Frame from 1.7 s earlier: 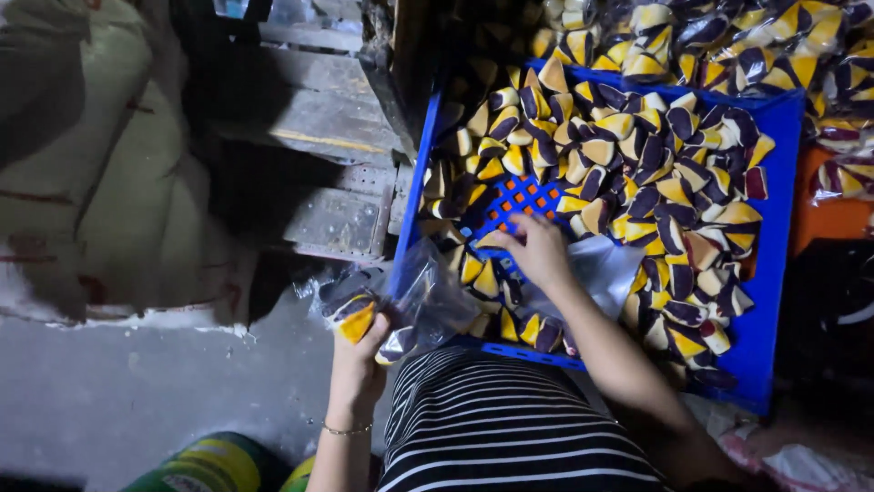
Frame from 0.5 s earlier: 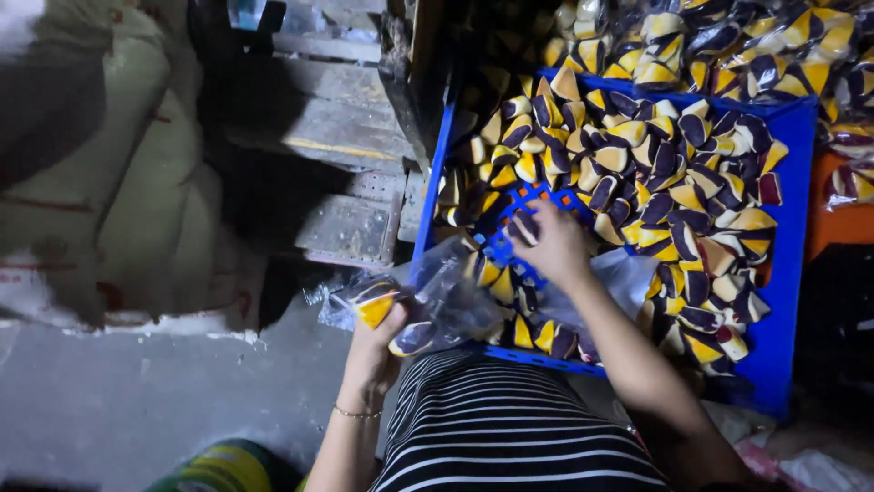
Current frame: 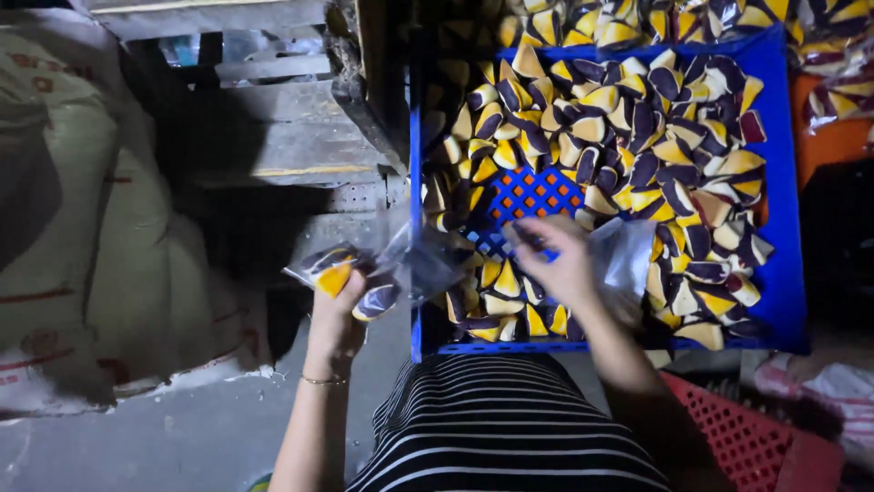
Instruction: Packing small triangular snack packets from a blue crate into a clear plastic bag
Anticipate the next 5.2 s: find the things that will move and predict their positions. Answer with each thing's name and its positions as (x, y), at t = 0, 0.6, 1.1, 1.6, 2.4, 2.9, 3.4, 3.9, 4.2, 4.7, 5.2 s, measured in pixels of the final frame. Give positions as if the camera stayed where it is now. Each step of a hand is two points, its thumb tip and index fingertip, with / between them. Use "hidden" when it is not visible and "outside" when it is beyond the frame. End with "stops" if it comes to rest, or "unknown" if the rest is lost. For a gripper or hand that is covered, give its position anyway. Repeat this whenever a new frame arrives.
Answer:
clear plastic bag of snacks: (378, 275) (375, 295) (493, 299) (577, 292) outside hidden hidden hidden hidden hidden hidden
clear plastic bag of snacks: hidden hidden hidden hidden (608, 261) (612, 287) (434, 312) (480, 320) (525, 330) (552, 320) (584, 305)
yellow and purple triangular snack pieces: (520, 241) (469, 255) (525, 292) hidden hidden hidden hidden hidden hidden hidden hidden
yellow and purple triangular snack pieces: hidden hidden hidden hidden hidden hidden hidden (529, 167) (523, 173) (508, 246) (524, 298)
left hand: (373, 274)/(362, 256) (363, 295)/(362, 277) (510, 304)/(480, 277) (568, 286)/(564, 269) (603, 271)/(602, 272) (587, 283)/(598, 281) (388, 309)/(397, 292) (433, 319)/(464, 303) (468, 341)/(498, 323) (508, 322)/(515, 302) (583, 293)/(584, 293)
right hand: (517, 245)/(523, 216) (473, 266)/(461, 258) (521, 282)/(515, 256) (631, 346)/(641, 297) outside/(872, 172) (623, 273)/(610, 262) (453, 261)/(450, 233) (525, 189)/(514, 170) (527, 190)/(512, 175) (507, 252)/(498, 237) (518, 307)/(507, 291)

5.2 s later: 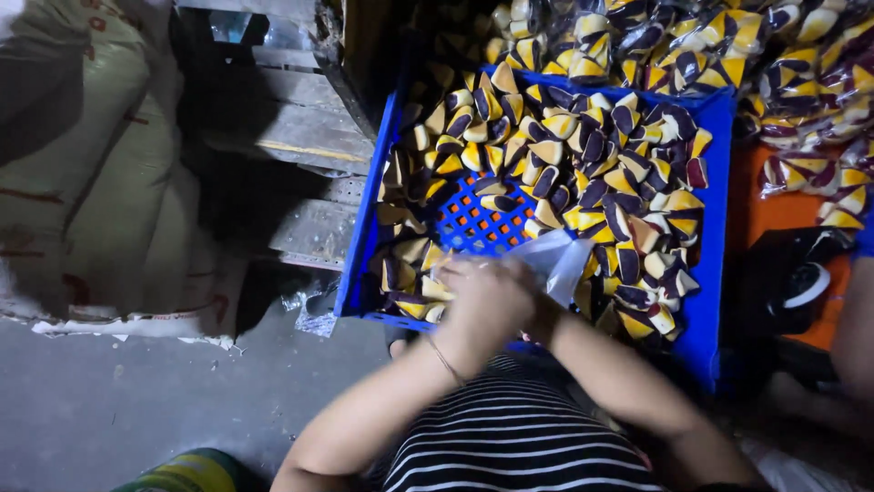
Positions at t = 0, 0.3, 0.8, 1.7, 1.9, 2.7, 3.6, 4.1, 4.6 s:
clear plastic bag of snacks: (498, 290) (473, 317) (371, 256) (351, 237) (389, 237) (415, 293) (366, 270) (404, 244) (462, 220)
yellow and purple triangular snack pieces: (444, 271) (436, 328) (340, 284) (319, 256) (364, 274) (393, 337) (342, 313) (395, 279) hidden
yellow and purple triangular snack pieces: (498, 204) (498, 204) (483, 192) (448, 195) (408, 220) (371, 296) (319, 267) (379, 235) hidden
yellow and purple triangular snack pieces: hidden hidden hidden hidden hidden (461, 221) (457, 220) (426, 238) hidden
left hand: (501, 279)/(503, 281) (460, 270)/(446, 239) (343, 247)/(344, 250) (321, 216)/(330, 219) (374, 238)/(373, 227) (396, 291)/(398, 287) (343, 268)/(356, 266) (404, 243)/(400, 239) (458, 220)/(459, 207)
right hand: (437, 278)/(429, 259) (455, 327)/(447, 312) (477, 213)/(480, 199) (446, 213)/(452, 194) (415, 233)/(423, 207) (470, 236)/(462, 225) (456, 235)/(462, 215) (412, 242)/(426, 205) (530, 246)/(539, 246)

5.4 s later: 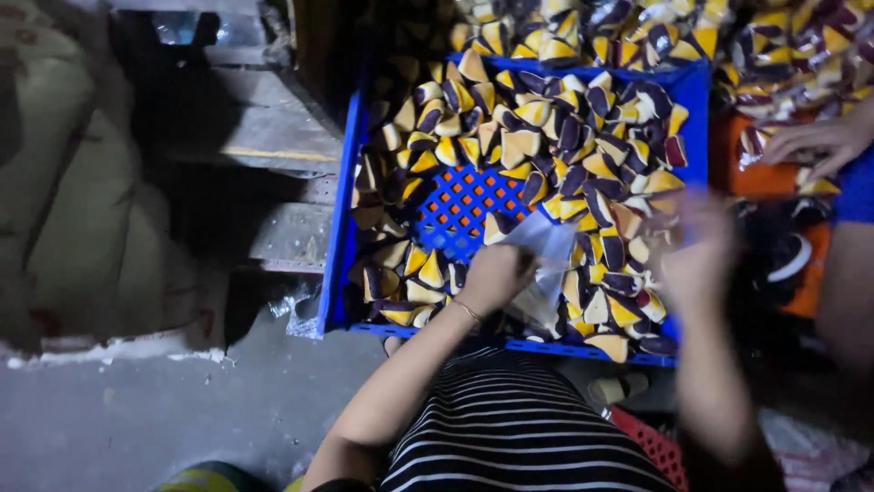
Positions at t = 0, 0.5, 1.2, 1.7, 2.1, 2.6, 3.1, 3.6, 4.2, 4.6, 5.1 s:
clear plastic bag of snacks: (535, 267) (459, 340) (293, 277) (298, 310) (337, 324) (419, 342) (461, 359) (399, 351) (410, 341) (350, 319) (295, 284)
yellow and purple triangular snack pieces: hidden hidden (432, 214) (436, 193) (394, 251) (386, 252) (393, 261) (403, 260) (382, 356) (321, 342) (270, 314)
yellow and purple triangular snack pieces: hidden hidden hidden hidden hidden hidden hidden hidden (431, 229) (431, 229) (408, 221)
left hand: (544, 264)/(525, 278) (422, 352)/(440, 365) (239, 292)/(250, 282) (235, 278)/(267, 278) (293, 317)/(317, 294) (392, 331)/(404, 310) (434, 350)/(450, 324) (392, 321)/(405, 300) (398, 299)/(408, 291) (328, 301)/(330, 294) (268, 271)/(272, 269)
right hand: (655, 228)/(667, 196) (480, 292)/(483, 296) (445, 234)/(449, 232) (431, 202)/(426, 183) (412, 257)/(388, 246) (397, 263)/(380, 241) (416, 258)/(398, 246) (419, 280)/(402, 260) (404, 360)/(395, 343) (399, 294)/(407, 266) (414, 230)/(419, 216)

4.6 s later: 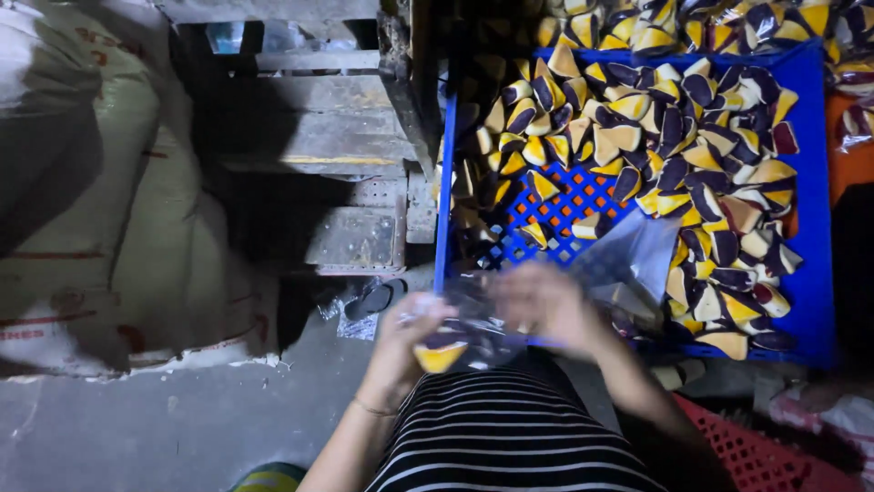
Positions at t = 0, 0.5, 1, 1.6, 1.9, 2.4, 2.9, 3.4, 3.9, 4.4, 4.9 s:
clear plastic bag of snacks: (464, 328) (408, 296) (438, 320) (582, 337) (573, 347) (438, 336) (431, 278) (500, 260) (623, 284) (708, 271) (867, 200)
yellow and purple triangular snack pieces: (440, 354) (388, 329) (425, 364) (587, 373) (572, 385) (435, 384) (406, 323) (477, 298) (624, 320) (696, 315) hidden
yellow and purple triangular snack pieces: (534, 234) (499, 223) (492, 224) (554, 335) (537, 341) (393, 338) (386, 263) (458, 242) (608, 260) (669, 263) hidden
yellow and purple triangular snack pieces: hidden hidden hidden hidden (532, 241) (514, 237) (545, 190) (591, 213) (678, 279) hidden hidden
left hand: (444, 312)/(440, 304) (383, 285)/(383, 283) (411, 318)/(410, 313) (566, 328)/(534, 302) (575, 347)/(543, 316) (409, 351)/(410, 316) (395, 277)/(408, 264) (482, 248)/(482, 237) (630, 275)/(602, 254) (695, 253)/(673, 238) (621, 285)/(612, 285)
right hand: (509, 300)/(516, 271) (505, 232)/(508, 217) (487, 239)/(483, 213) (578, 328)/(560, 324) (582, 343)/(549, 337) (501, 235)/(501, 228) (522, 206)/(533, 196) (574, 233)/(590, 212) (650, 290)/(653, 254) (718, 289)/(754, 276) outside

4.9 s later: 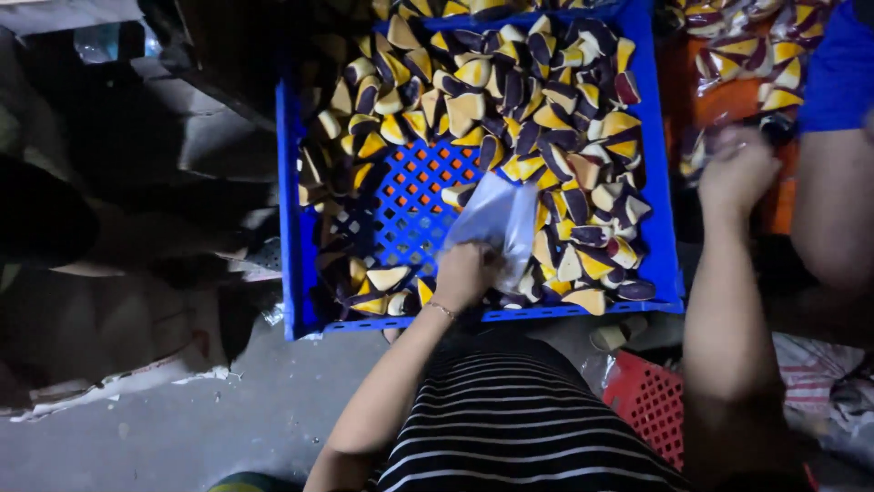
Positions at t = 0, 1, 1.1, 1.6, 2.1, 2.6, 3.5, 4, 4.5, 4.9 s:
clear plastic bag of snacks: (494, 235) (298, 282) (285, 277) (265, 278) (340, 356) (388, 371) (389, 267) (356, 302) (277, 275) (279, 289)
yellow and purple triangular snack pieces: hidden (408, 290) (418, 294) (444, 270) (399, 190) (408, 255) (366, 297) (334, 329) (260, 316) (273, 339)
left hand: (499, 259)/(492, 260) (269, 258)/(273, 254) (247, 253)/(254, 246) (187, 274)/(214, 252) (299, 336)/(321, 321) (345, 368)/(374, 343) (419, 296)/(435, 274) (351, 285)/(362, 278) (265, 275)/(268, 276) (268, 292)/(274, 294)
right hand: (752, 140)/(742, 131) (401, 294)/(387, 281) (419, 300)/(407, 292) (439, 280)/(426, 261) (393, 208)/(389, 198) (421, 268)/(396, 253) (384, 284)/(376, 249) (352, 326)/(348, 308) (404, 212)/(405, 182) (454, 142)/(446, 109)

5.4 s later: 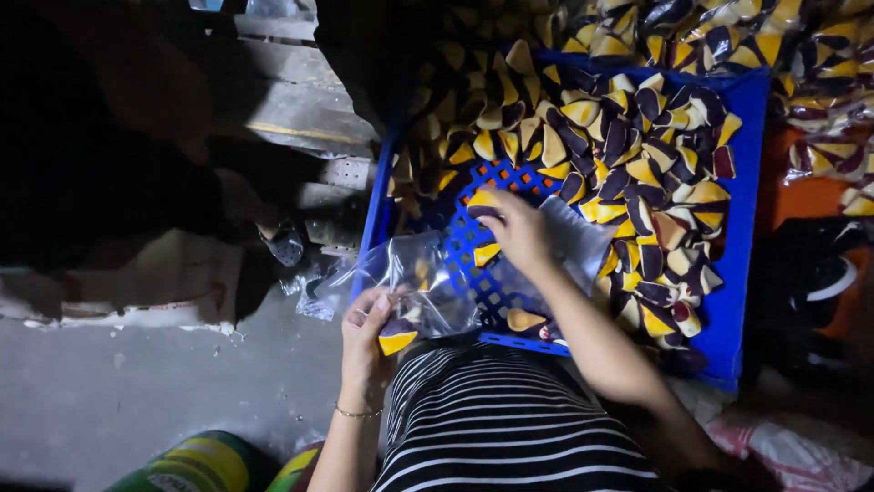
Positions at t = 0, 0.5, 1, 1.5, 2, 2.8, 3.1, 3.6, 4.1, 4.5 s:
clear plastic bag of snacks: (396, 290) (438, 313) (361, 278) (357, 232) (415, 234) (732, 260) (795, 243) hidden hidden hidden
empty clear plastic bag: hidden hidden hidden hidden hidden hidden (562, 261) (536, 268) (379, 276) (345, 278)
yellow and purple triangular snack pieces: (396, 339) (434, 344) (345, 323) (322, 269) (396, 269) (726, 302) hidden hidden hidden hidden
yellow and purple triangular snack pieces: (483, 205) (401, 300) (306, 277) (296, 216) (374, 218) (698, 243) hidden hidden hidden hidden
yellow and purple triangular snack pieces: hidden hidden (470, 214) (474, 207) (497, 222) hidden hidden hidden hidden hidden
left hand: (386, 294)/(390, 290) (456, 304)/(434, 295) (336, 281)/(343, 260) (327, 220)/(331, 209) (407, 233)/(399, 214) (580, 284)/(568, 247) (556, 266)/(544, 268) (528, 275)/(530, 251) (332, 278)/(342, 266) (288, 267)/(320, 244)
right hand: (485, 221)/(486, 194) (477, 286)/(465, 271) (470, 202)/(475, 180) (494, 200)/(490, 185) (497, 215)/(513, 196) (790, 259)/(799, 265) (816, 235)/(811, 231) (551, 261)/(545, 247) (403, 197)/(391, 170) (447, 228)/(457, 205)

